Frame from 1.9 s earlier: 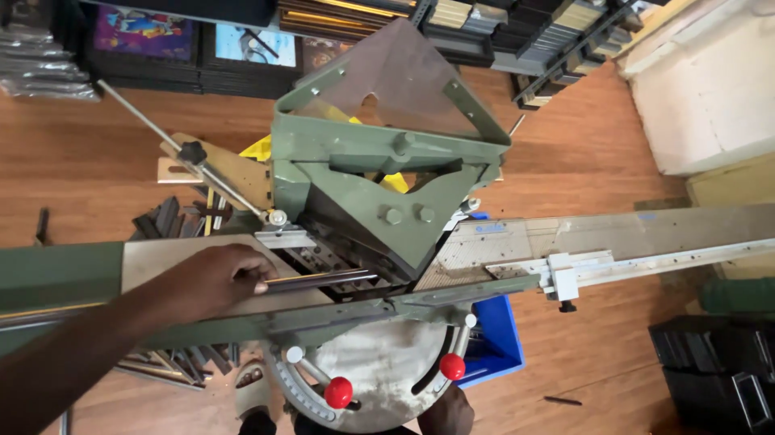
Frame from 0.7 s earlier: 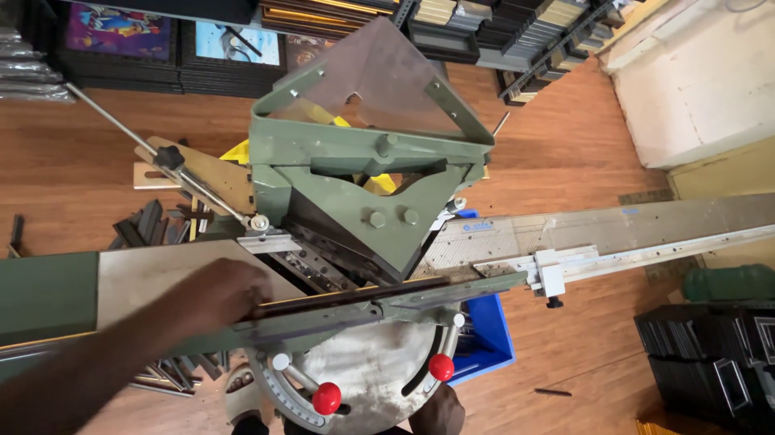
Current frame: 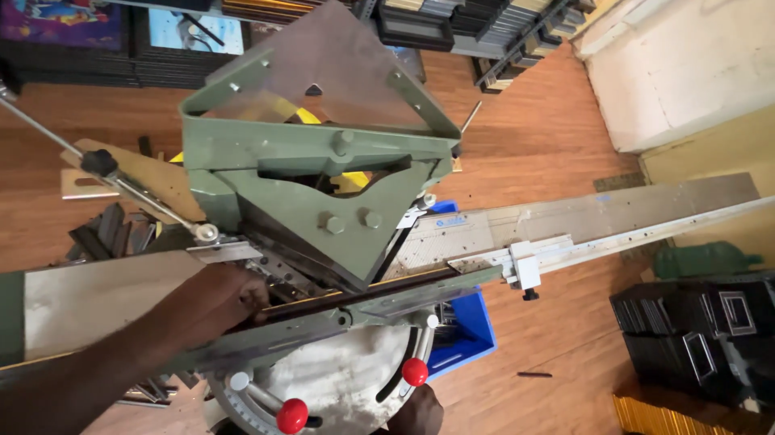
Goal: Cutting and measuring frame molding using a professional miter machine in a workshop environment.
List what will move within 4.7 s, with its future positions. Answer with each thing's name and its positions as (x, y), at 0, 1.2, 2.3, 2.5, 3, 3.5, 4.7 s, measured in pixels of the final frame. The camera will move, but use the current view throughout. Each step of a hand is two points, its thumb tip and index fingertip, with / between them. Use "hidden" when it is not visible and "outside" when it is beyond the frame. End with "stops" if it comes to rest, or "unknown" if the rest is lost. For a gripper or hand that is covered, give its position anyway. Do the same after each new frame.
long black and gold molding strip: (260, 315) (248, 316) (194, 317) (163, 323) (123, 328) (121, 328) (173, 337)
left hand: (255, 312)/(266, 307) (248, 308)/(256, 301) (258, 296)/(252, 297) (268, 303)/(256, 298) (263, 306)/(255, 300) (269, 310)/(261, 299) (170, 334)/(198, 319)
right hand: (389, 390)/(403, 369) (396, 380)/(407, 371) (398, 381)/(410, 362) (392, 385)/(404, 358) (454, 265)/(462, 249) (498, 247)/(492, 241) (448, 370)/(456, 352)

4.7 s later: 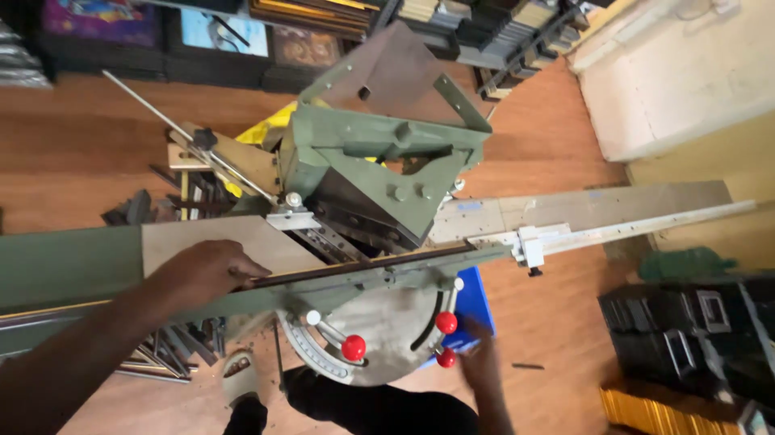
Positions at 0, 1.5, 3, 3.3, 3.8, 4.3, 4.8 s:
long black and gold molding strip: (248, 284) (263, 270) (263, 268) (264, 274) (268, 269) (223, 275) (175, 287)
lever with red ball knob: (446, 358) hidden (455, 338) (442, 360) (461, 313) (418, 380) (396, 401)
left hand: (247, 281)/(267, 271) (258, 267)/(255, 270) (257, 269)/(250, 272) (254, 269)/(249, 271) (263, 267)/(254, 269) (257, 269)/(248, 268) (230, 277)/(230, 271)

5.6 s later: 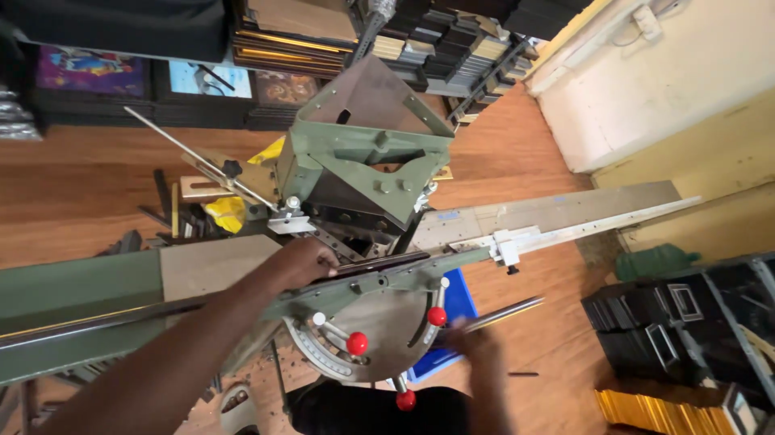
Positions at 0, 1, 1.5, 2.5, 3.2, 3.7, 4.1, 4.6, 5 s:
long black and gold molding strip: (224, 297) (277, 298) (279, 296) (268, 302) (260, 304) (261, 302) (222, 310) (176, 324) (174, 326)
lever with red ball knob: (406, 399) (402, 404) (403, 399) (449, 359) (436, 374) (456, 322) (438, 371) (404, 418) (404, 418)
left hand: (328, 275)/(327, 269) (274, 298)/(281, 293) (269, 296)/(269, 297) (269, 299)/(270, 300) (269, 298)/(267, 300) (267, 299)/(266, 300) (270, 294)/(268, 294) (273, 295)/(268, 295) (247, 303)/(262, 297)
right hand: (465, 325)/(462, 327) (375, 405)/(393, 394) (401, 417)/(411, 415) (422, 348)/(432, 344) (412, 367)/(425, 364) (427, 328)/(431, 320) (412, 360)/(427, 360) (469, 305)/(472, 297) (447, 268)/(440, 262)

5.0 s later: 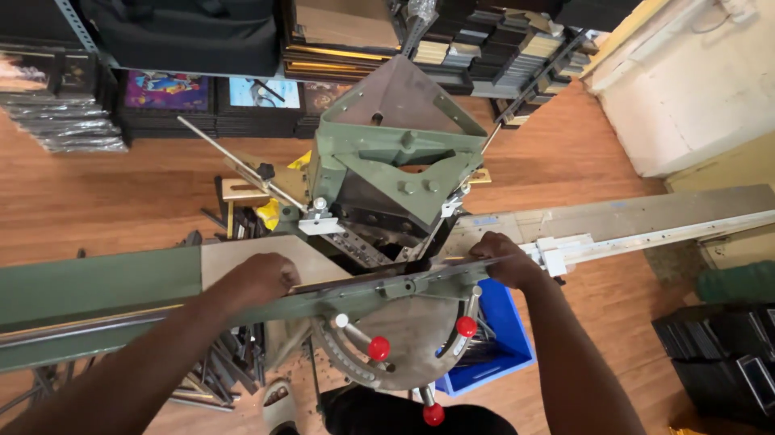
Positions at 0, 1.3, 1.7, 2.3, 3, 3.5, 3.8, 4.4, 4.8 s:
long black and gold molding strip: (218, 304) (250, 293) (246, 295) (276, 288) (281, 286) (294, 289) (294, 288) (288, 286) (286, 286)
lever with red ball knob: (434, 413) (434, 413) (434, 413) (434, 413) (429, 399) (467, 369) (466, 369) (479, 349) (466, 364)
left hand: (284, 288)/(297, 283) (325, 277)/(327, 275) (328, 282)/(325, 278) (294, 284)/(291, 281) stops
right hand: (482, 264)/(474, 257) outside outside unknown

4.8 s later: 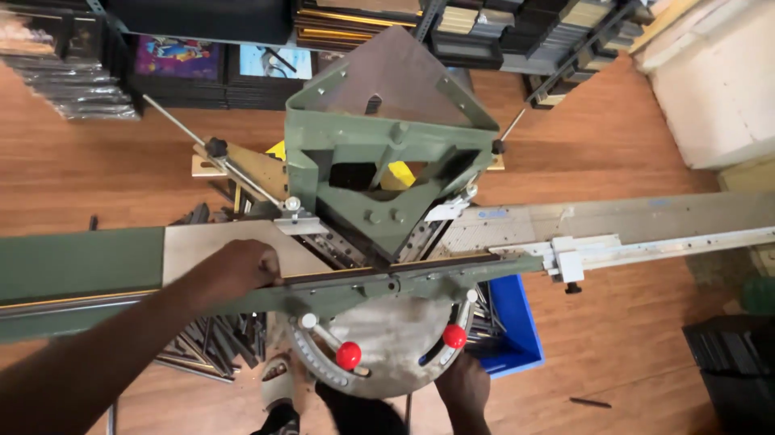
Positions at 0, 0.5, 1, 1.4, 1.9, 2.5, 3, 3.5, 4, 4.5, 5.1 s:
long black and gold molding strip: (266, 283) (272, 283) (225, 285) (198, 290) (202, 283) (223, 283) (270, 284) (286, 284) (272, 289) stops
lever with red ball knob: (463, 381) (486, 349) (471, 379) (438, 416) (438, 416) (438, 416) (438, 416) (443, 415) (458, 390) (475, 375) (485, 358)
short black molding piece: hidden hidden (448, 263) (448, 263) (469, 268) (480, 257) (527, 385) hidden hidden hidden hidden
left hand: (275, 281)/(273, 279) (276, 278)/(275, 279) (274, 279)/(272, 278) (274, 283)/(273, 279) (222, 284)/(227, 283) (239, 282)/(240, 283) (329, 280)/(339, 277) (258, 286)/(262, 283) stops
right hand: (439, 360)/(455, 358) (460, 332)/(470, 323) (448, 358)/(462, 355) (447, 388)/(450, 357) (498, 273)/(484, 261) (524, 274)/(518, 257) (521, 415)/(521, 430) (419, 409)/(430, 386) (439, 361)/(454, 361) (450, 355)/(460, 353) (456, 342)/(466, 342)

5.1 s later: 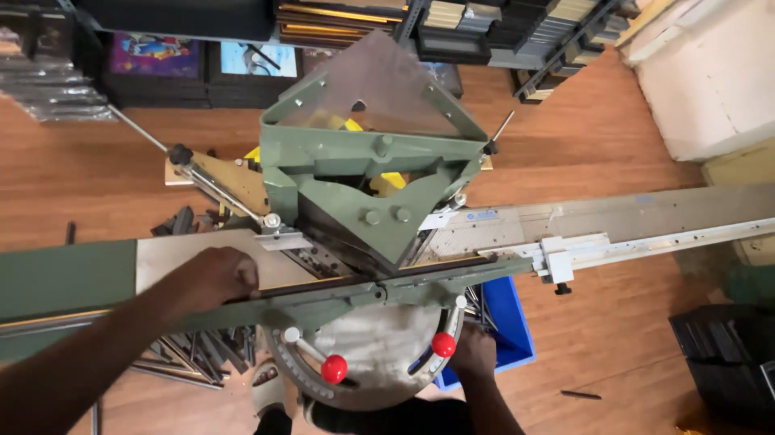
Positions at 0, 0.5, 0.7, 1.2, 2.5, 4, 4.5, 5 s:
long black and gold molding strip: (257, 294) (259, 293) (264, 293) (246, 300) (215, 294) (258, 293) stops
lever with red ball knob: (473, 350) (465, 367) (478, 346) (475, 356) (430, 409) (464, 373) (454, 375) (470, 359)
short black molding piece: hidden hidden hidden (438, 273) (571, 267) hidden hidden hidden
right hand: (446, 335)/(456, 334) (445, 349)/(454, 346) (447, 332)/(457, 323) (449, 338)/(457, 335) (516, 279)/(523, 273) (442, 351)/(450, 351) (431, 353)/(448, 353) (447, 343)/(457, 340)

